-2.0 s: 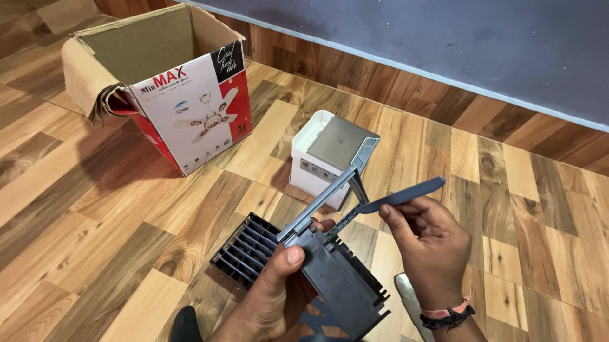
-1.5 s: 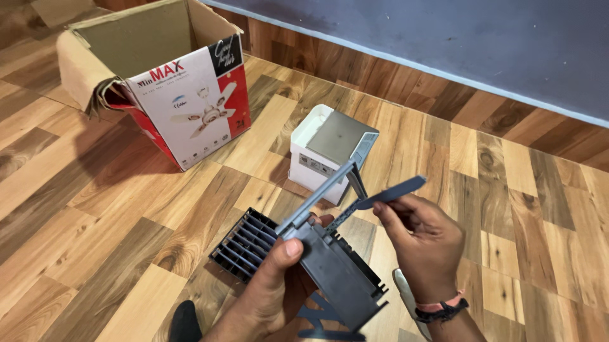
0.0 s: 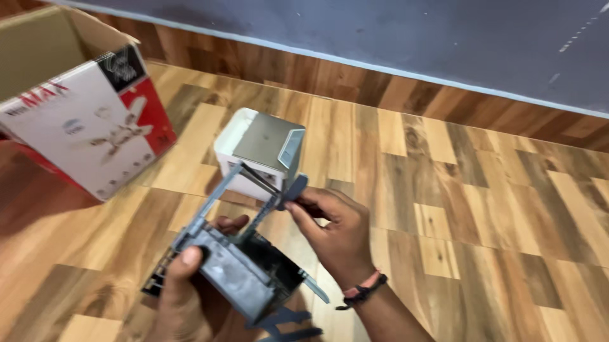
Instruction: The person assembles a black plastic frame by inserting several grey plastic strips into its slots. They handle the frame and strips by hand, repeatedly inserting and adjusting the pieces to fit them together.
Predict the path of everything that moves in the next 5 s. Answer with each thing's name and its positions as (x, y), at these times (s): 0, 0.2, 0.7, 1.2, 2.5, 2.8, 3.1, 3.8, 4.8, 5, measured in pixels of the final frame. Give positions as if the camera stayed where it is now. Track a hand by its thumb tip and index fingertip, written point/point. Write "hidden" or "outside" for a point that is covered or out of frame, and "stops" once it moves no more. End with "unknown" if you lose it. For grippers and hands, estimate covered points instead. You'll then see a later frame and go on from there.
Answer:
black plastic frame: (238, 258) (241, 257) (220, 251) (209, 243) (232, 229) (231, 233) (235, 236) (243, 236) stops
grey plastic strip: (293, 192) (295, 190) (283, 195) (277, 209) (291, 171) (281, 182) (283, 184) (283, 186) (303, 175) (298, 179)
left hand: (192, 247)/(225, 221) (195, 247)/(227, 222) (171, 244)/(217, 214) (167, 242)/(206, 218) (183, 219)/(227, 213) (188, 220)/(231, 217) (191, 223)/(231, 219) (200, 228)/(237, 218) stops
right hand: (289, 204)/(292, 192) (292, 206)/(297, 194) (282, 212)/(290, 197) (277, 228)/(278, 211) (288, 186)/(288, 176) (281, 195)/(281, 187) (281, 198)/(282, 190) (280, 198)/(284, 193) (296, 185)/(299, 183) (292, 189)/(297, 185)

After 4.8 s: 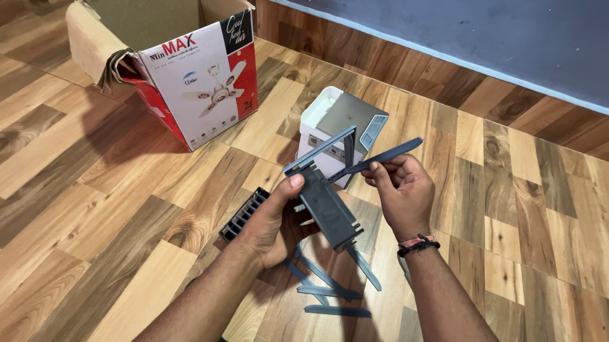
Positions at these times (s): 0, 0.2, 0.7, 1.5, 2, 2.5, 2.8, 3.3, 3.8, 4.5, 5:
black plastic frame: (325, 196) (325, 195) (324, 196) (325, 197) (328, 202) (331, 207) (324, 204) (321, 210) (330, 217) (328, 232) (328, 233)
grey plastic strip: (383, 157) (378, 160) (370, 166) (366, 167) (359, 168) (347, 168) (339, 160) (334, 158) (329, 168) (325, 180) (326, 180)
left hand: (298, 179)/(317, 181) (296, 177)/(318, 181) (296, 177)/(317, 181) (298, 179)/(320, 180) (305, 187)/(316, 181) (307, 195)/(316, 188) (296, 185)/(323, 194) (276, 183)/(320, 176) (282, 198)/(295, 168) (292, 179)/(304, 181) (297, 175)/(307, 185)
right hand: (375, 165)/(377, 164) (370, 168)/(375, 165) (360, 172)/(369, 170) (358, 173)/(365, 172) (351, 175)/(361, 177) (344, 179)/(352, 175) (346, 177)/(349, 173) (349, 174)/(355, 168) (352, 180)/(354, 173) (347, 186)/(345, 176) (347, 185)/(346, 176)

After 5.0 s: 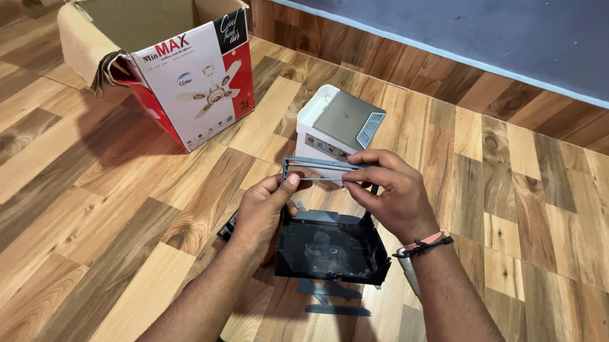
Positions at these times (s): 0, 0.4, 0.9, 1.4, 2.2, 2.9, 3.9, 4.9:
left hand: (296, 175)/(306, 185) (295, 175)/(304, 180) (290, 172)/(300, 177) (293, 175)/(304, 175) (288, 180)/(290, 168) (288, 180)/(284, 167) (293, 175)/(298, 178) (288, 179)/(294, 174)
right hand: (347, 184)/(345, 175) (345, 184)/(358, 153) (354, 171)/(344, 176) (339, 179)/(339, 178) (342, 175)/(341, 175) (343, 174)/(343, 173) (343, 177)/(344, 175) (341, 175)/(346, 180)

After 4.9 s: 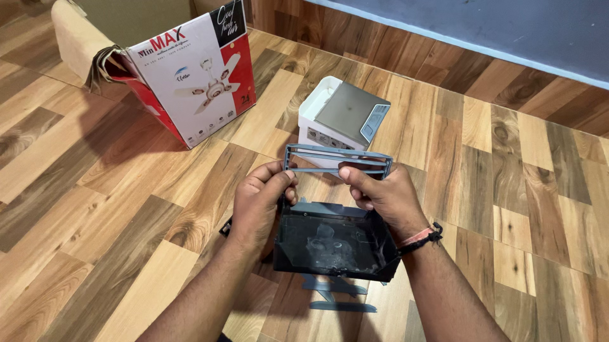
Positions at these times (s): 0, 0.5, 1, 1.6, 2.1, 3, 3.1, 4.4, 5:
black plastic frame: (334, 224) (335, 228) (332, 230) (335, 232) (337, 234) (339, 237) (339, 238) (344, 237) (343, 233)
grey plastic strip: (334, 171) (335, 171) (332, 173) (335, 176) (337, 178) (339, 182) stops
left hand: (288, 174)/(294, 169) (288, 172)/(294, 170) (288, 172)/(294, 168) (292, 176)/(297, 172) (298, 180)/(301, 176) (303, 185)/(306, 182) (304, 185)/(306, 183) (306, 187)/(313, 183) (296, 185)/(302, 184)
right hand: (343, 170)/(348, 174) (345, 170)/(347, 175) (343, 173)/(346, 177) (345, 176)/(346, 178) (347, 180)/(348, 182) stops

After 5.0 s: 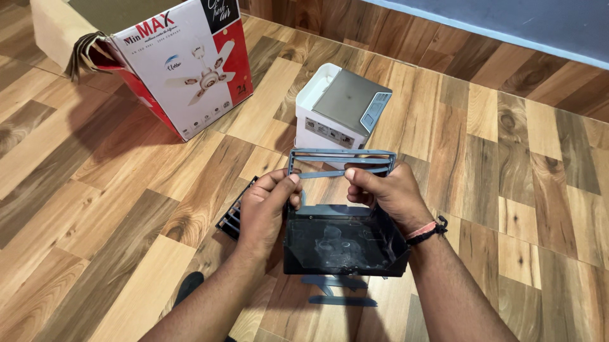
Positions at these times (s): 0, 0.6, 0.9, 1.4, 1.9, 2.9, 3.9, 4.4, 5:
left hand: (294, 176)/(300, 175) (303, 172)/(307, 172) (304, 175)/(307, 174) (301, 174)/(306, 173) (302, 176)/(307, 174) (304, 177)/(310, 175) (305, 179)/(308, 178) stops

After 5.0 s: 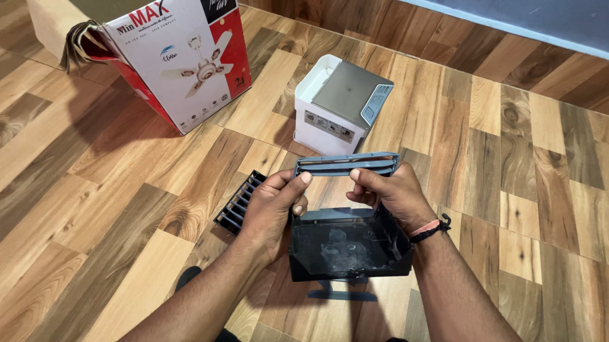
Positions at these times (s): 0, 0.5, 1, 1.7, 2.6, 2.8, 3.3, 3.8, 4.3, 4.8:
grey plastic strip: (346, 173) (335, 162) (343, 161) stops
left hand: (307, 176)/(310, 177) (295, 166)/(299, 168) (295, 163)/(301, 162) (298, 164)/(305, 161) (297, 159)/(302, 156) (300, 158)/(304, 158) (299, 155)/(303, 138) (295, 158)/(299, 148) (299, 159)/(302, 163) (300, 162)/(301, 168)
right hand: (355, 171)/(355, 173) (382, 143)/(370, 127) (356, 165)/(351, 154) (350, 167)/(354, 161) (354, 161)/(356, 155) (353, 161)/(355, 153) (354, 160)/(356, 151) (353, 159)/(355, 152) (352, 163)/(354, 156) (354, 163)/(356, 157)

